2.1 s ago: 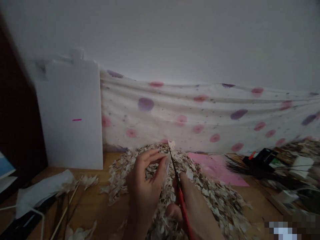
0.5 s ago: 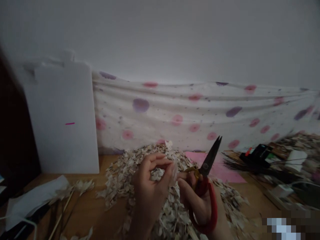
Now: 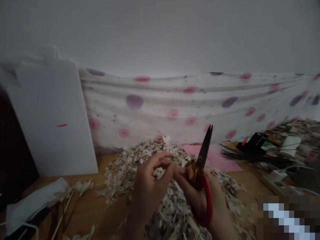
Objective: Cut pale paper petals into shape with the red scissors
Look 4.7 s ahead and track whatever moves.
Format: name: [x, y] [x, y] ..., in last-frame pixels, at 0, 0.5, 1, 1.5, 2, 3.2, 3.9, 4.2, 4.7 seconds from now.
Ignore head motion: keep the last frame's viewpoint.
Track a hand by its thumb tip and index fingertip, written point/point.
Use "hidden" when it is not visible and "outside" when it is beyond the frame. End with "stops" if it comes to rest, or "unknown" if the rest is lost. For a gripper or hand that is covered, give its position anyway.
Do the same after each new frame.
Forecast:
red and yellow scissors: [199, 171] [188, 179] [169, 184] [169, 184] [174, 183] [160, 190] [159, 191] [159, 189] [160, 187]
pale paper petal: [175, 169] [158, 155] [158, 158] [158, 159] [144, 151] [142, 154] [142, 153] stops
left hand: [173, 164]/[173, 157] [155, 152]/[157, 154] [156, 155]/[157, 159] [156, 156]/[157, 160] [143, 152]/[143, 151] [141, 157]/[138, 154] [140, 156]/[137, 155] [141, 153]/[139, 154] [139, 151]/[139, 154]
right hand: [173, 170]/[188, 180] [182, 206]/[175, 172] [159, 208]/[156, 185] [157, 207]/[164, 191] [171, 204]/[163, 183] [154, 216]/[152, 187] [155, 222]/[153, 185] [152, 220]/[152, 192] [147, 214]/[160, 203]

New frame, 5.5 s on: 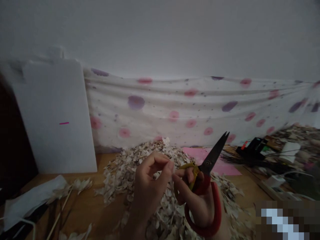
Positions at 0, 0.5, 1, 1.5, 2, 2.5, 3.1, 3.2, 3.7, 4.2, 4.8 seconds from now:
red and yellow scissors: [203, 175] [199, 173] [200, 168] [197, 171] [188, 175] [169, 182] [174, 181] [175, 181] [174, 181] [174, 180] [187, 175]
pale paper petal: [173, 167] [177, 174] [164, 161] [178, 172] [160, 156] [159, 157] [165, 159] [166, 160] [166, 163] [165, 161] [161, 157]
left hand: [170, 161]/[170, 168] [176, 171]/[176, 177] [165, 156]/[160, 159] [183, 172]/[176, 171] [160, 155]/[156, 154] [159, 156]/[153, 152] [167, 155]/[160, 153] [169, 156]/[163, 155] [170, 157]/[163, 160] [168, 157]/[163, 160] [161, 153]/[159, 159]
right hand: [172, 174]/[189, 184] [178, 184]/[190, 188] [215, 164]/[189, 174] [182, 167]/[183, 181] [198, 189]/[171, 169] [167, 208]/[163, 197] [175, 204]/[165, 192] [176, 203]/[163, 191] [173, 197]/[165, 192] [174, 195]/[168, 195] [196, 197]/[173, 188]

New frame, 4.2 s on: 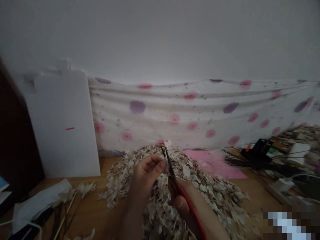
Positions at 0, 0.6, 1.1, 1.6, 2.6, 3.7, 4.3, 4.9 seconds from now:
red and yellow scissors: [175, 184] [188, 178] [173, 183] [174, 183] [175, 185] [168, 184] [168, 184] [208, 179]
pale paper petal: [166, 165] [162, 160] [162, 161] [164, 161] [156, 157] [157, 156] [156, 158] [170, 164]
left hand: [168, 161]/[164, 164] [161, 157]/[160, 163] [162, 156]/[161, 162] [165, 155]/[163, 162] [153, 151]/[157, 160] [154, 155]/[160, 166] [151, 152]/[157, 164] [165, 158]/[168, 168]
right hand: [175, 198]/[170, 199] [196, 200]/[175, 192] [168, 211]/[163, 184] [173, 202]/[164, 189] [177, 210]/[164, 184] [167, 211]/[154, 194] [163, 209]/[168, 203] [176, 177]/[189, 187]

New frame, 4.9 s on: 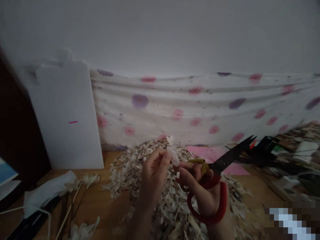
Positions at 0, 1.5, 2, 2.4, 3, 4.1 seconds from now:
red and yellow scissors: [213, 173] [217, 169] [220, 170] [210, 170] [208, 169] [203, 168]
pale paper petal: [174, 157] [184, 161] [186, 162] [190, 161] [180, 157] [169, 156]
left hand: [169, 151]/[172, 162] [184, 155]/[182, 166] [182, 156]/[184, 168] [185, 160]/[194, 162] [178, 159]/[177, 170] [166, 149]/[168, 156]
right hand: [180, 171]/[193, 180] [187, 167]/[206, 178] [189, 168]/[208, 180] [195, 170]/[206, 178] [180, 165]/[191, 176] [173, 172]/[190, 176]

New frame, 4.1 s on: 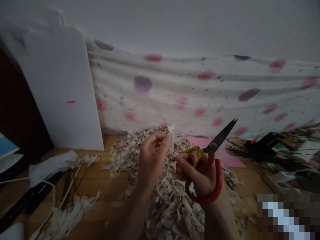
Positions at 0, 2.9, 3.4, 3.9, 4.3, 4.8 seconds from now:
red and yellow scissors: [207, 156] hidden [250, 205] [251, 204] [256, 206] [267, 211]

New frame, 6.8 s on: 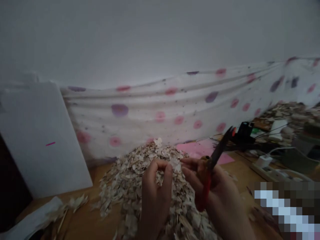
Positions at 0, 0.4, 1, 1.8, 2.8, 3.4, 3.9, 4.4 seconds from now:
red and yellow scissors: [208, 169] [192, 169] [183, 177] [159, 178] [161, 173] [167, 172] stops
pale paper petal: [174, 165] [168, 164] [166, 173] [136, 159] [130, 163] [138, 164] [141, 160] [148, 166]
left hand: [168, 165]/[170, 172] [165, 167]/[168, 175] [164, 166]/[164, 173] [132, 153]/[134, 157] [126, 158]/[132, 159] [133, 158]/[139, 160] [137, 157]/[142, 160] [144, 161]/[149, 163]
right hand: [182, 166]/[191, 168] [168, 165]/[181, 175] [164, 168]/[178, 180] [138, 192]/[154, 181] [148, 176]/[166, 179] [156, 174]/[172, 181] [153, 180]/[173, 186] [153, 177]/[174, 186]

